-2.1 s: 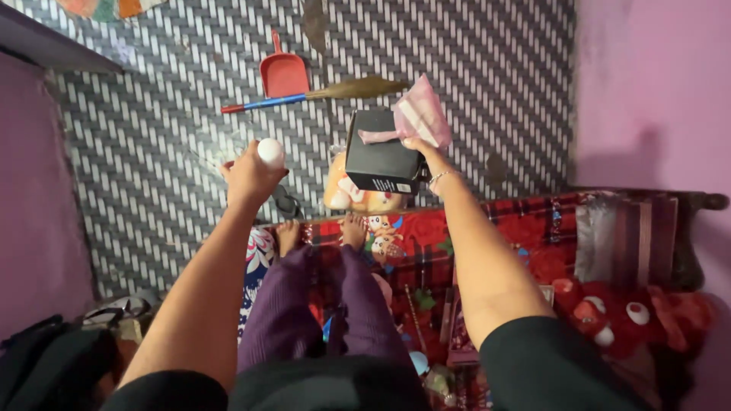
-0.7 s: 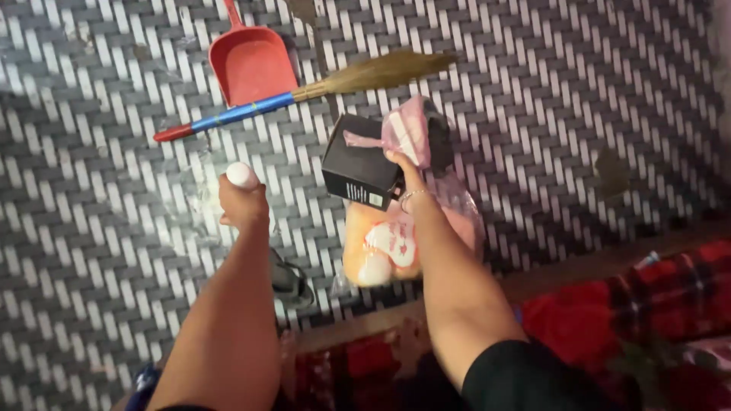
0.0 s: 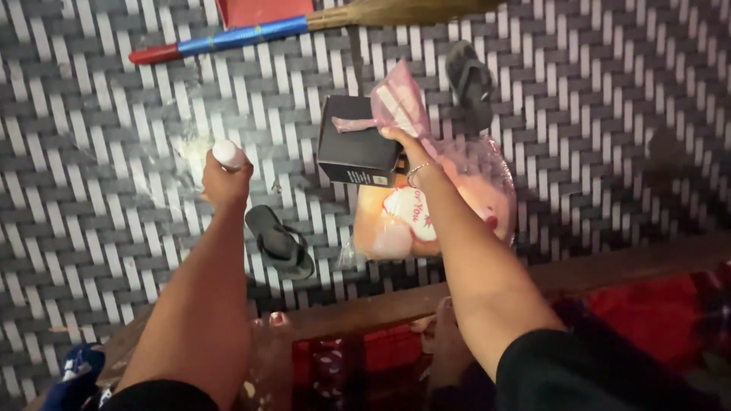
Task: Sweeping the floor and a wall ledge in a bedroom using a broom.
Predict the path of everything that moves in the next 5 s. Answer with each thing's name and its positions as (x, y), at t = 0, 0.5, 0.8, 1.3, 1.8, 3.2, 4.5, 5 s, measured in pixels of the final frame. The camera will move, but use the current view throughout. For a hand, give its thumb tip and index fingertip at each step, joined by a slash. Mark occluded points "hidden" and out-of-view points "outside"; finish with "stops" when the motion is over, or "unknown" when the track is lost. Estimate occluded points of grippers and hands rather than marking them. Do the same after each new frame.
small bottle with white cap: (228, 156) (214, 185) (221, 193) (224, 199) (242, 186) (262, 195) (305, 186) (301, 188)
black cardboard box: (358, 142) (314, 185) (316, 202) (339, 157) (324, 171) (339, 187) (323, 180) (323, 180)
small pink plastic bag of items: (399, 105) (353, 147) (354, 167) (387, 128) (360, 138) (338, 134) stops
orange teddy bear in plastic wrap: (432, 208) (432, 208) (432, 208) (437, 189) (437, 199) stops
left hand: (247, 161)/(228, 152) (238, 186)/(221, 179) (245, 195)/(227, 185) (249, 204)/(232, 195) (264, 191)/(245, 184) (279, 196)/(259, 191) (315, 196)/(305, 177) (311, 205)/(291, 171)
right hand: (386, 131)/(384, 136) (343, 173)/(343, 178) (343, 191)/(344, 195) (371, 150)/(375, 148) (349, 163)/(355, 162) (356, 198)/(370, 176) (359, 200)/(362, 192) (353, 199)/(359, 190)

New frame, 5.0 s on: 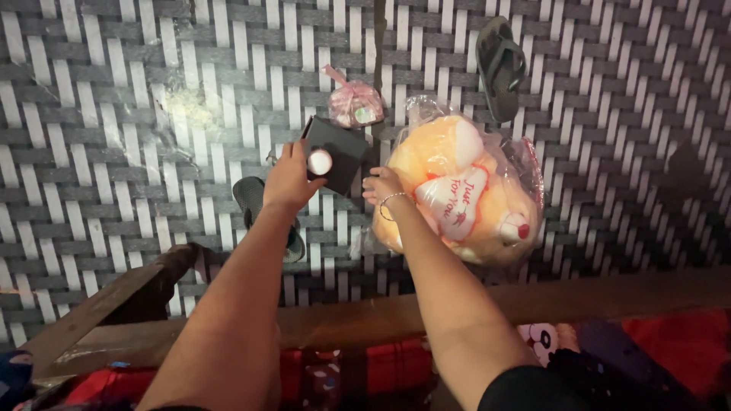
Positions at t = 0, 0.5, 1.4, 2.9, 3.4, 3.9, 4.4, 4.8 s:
small bottle with white cap: (320, 162) (333, 169) stops
left hand: (323, 183)/(304, 141) (293, 191)/(293, 155) (293, 198)/(305, 161) (241, 220)/(242, 185) outside unknown
right hand: (365, 180)/(371, 171) (373, 181)/(381, 143) (370, 194)/(372, 154) (434, 209)/(431, 162) outside unknown

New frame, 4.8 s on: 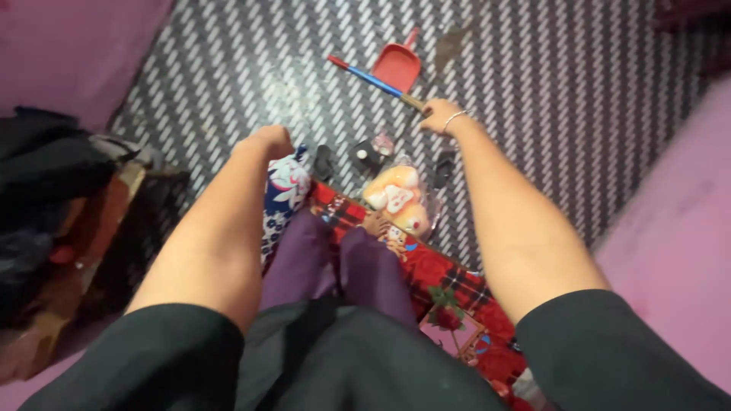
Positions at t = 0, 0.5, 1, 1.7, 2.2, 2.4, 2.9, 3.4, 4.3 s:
left hand: (288, 151)/(286, 146) (193, 188)/(190, 185) (166, 257)/(165, 248) (189, 318)/(185, 310) outside outside outside outside outside
right hand: (418, 128)/(422, 114) (360, 125)/(361, 106) (295, 109)/(290, 90) (257, 140)/(244, 121) (146, 234)/(134, 217) (99, 271)/(84, 260) (21, 332)/(9, 321) outside outside

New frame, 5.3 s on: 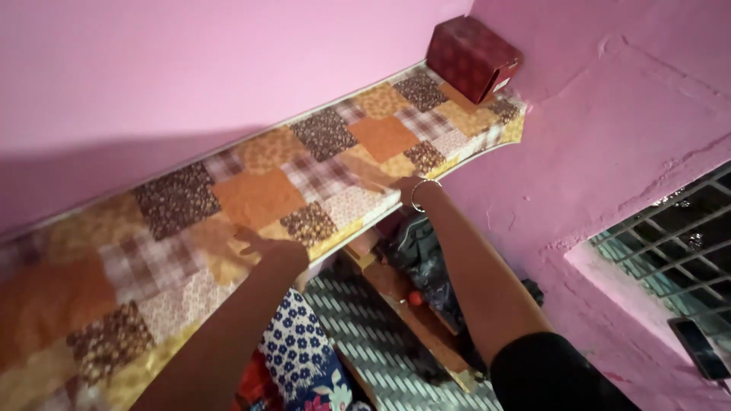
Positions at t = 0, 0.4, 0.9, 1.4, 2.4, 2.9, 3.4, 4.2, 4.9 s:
red patterned box: (473, 59) (473, 59) (473, 59) (473, 59) (473, 59) (473, 59) (473, 59) (465, 68) (468, 77)
left hand: (304, 283)/(284, 233) (334, 168)/(333, 156) (373, 149)/(366, 128) (378, 139)/(375, 127) (394, 147)/(387, 124) (414, 122)/(398, 106) (418, 123)/(402, 99) stops
right hand: (406, 199)/(391, 186) (410, 180)/(405, 175) (430, 163)/(427, 156) (437, 164)/(430, 155) (439, 155)/(433, 154) (442, 155)/(430, 154) (433, 146)/(428, 139) (472, 53)/(502, 29) (470, 52)/(498, 42)

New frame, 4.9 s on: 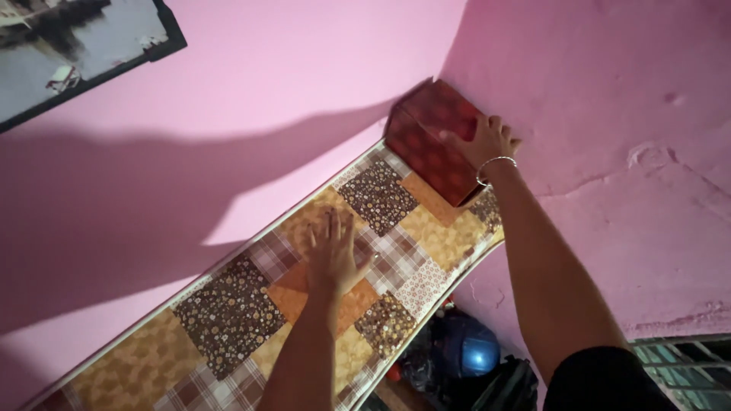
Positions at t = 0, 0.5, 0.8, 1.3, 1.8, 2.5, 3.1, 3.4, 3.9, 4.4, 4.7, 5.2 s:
red patterned box: (440, 142) (441, 143) (437, 144) (428, 150) (422, 151) (436, 187) (439, 274) (432, 324) (439, 405) outside outside outside
left hand: (374, 255)/(348, 212) (377, 254)/(349, 210) (376, 256)/(349, 212) (378, 259)/(350, 213) (377, 259)/(349, 214) (374, 259)/(353, 213) (339, 198)/(358, 210) (393, 289)/(377, 264) outside/(404, 385) outside outside outside
right hand: (441, 139)/(479, 115) (459, 119)/(484, 130) (446, 132)/(471, 138) (449, 143)/(454, 134) (451, 155)/(462, 135) (481, 196)/(472, 198) (506, 302)/(489, 292) (502, 368)/(488, 352) outside outside outside outside

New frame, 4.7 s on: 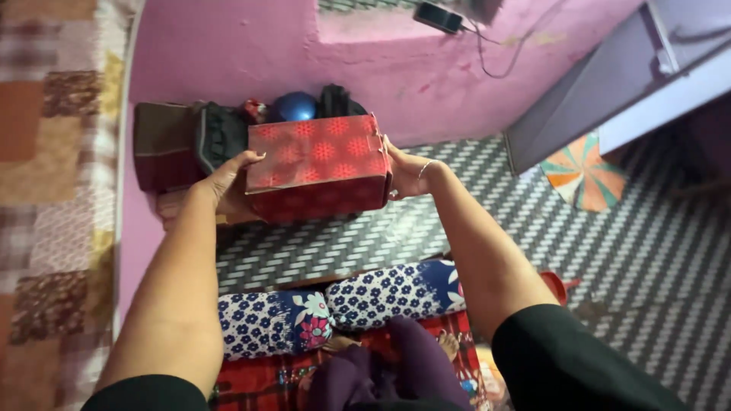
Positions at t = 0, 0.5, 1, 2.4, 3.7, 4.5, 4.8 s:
red patterned box: (318, 167) (458, 204) (567, 258) outside outside outside outside
left hand: (262, 155)/(287, 168) (416, 187)/(421, 198) (536, 221)/(522, 239) (702, 382)/(678, 395) outside outside outside
right hand: (385, 137)/(360, 177) (525, 193)/(487, 208) (639, 264)/(587, 272) outside outside outside outside

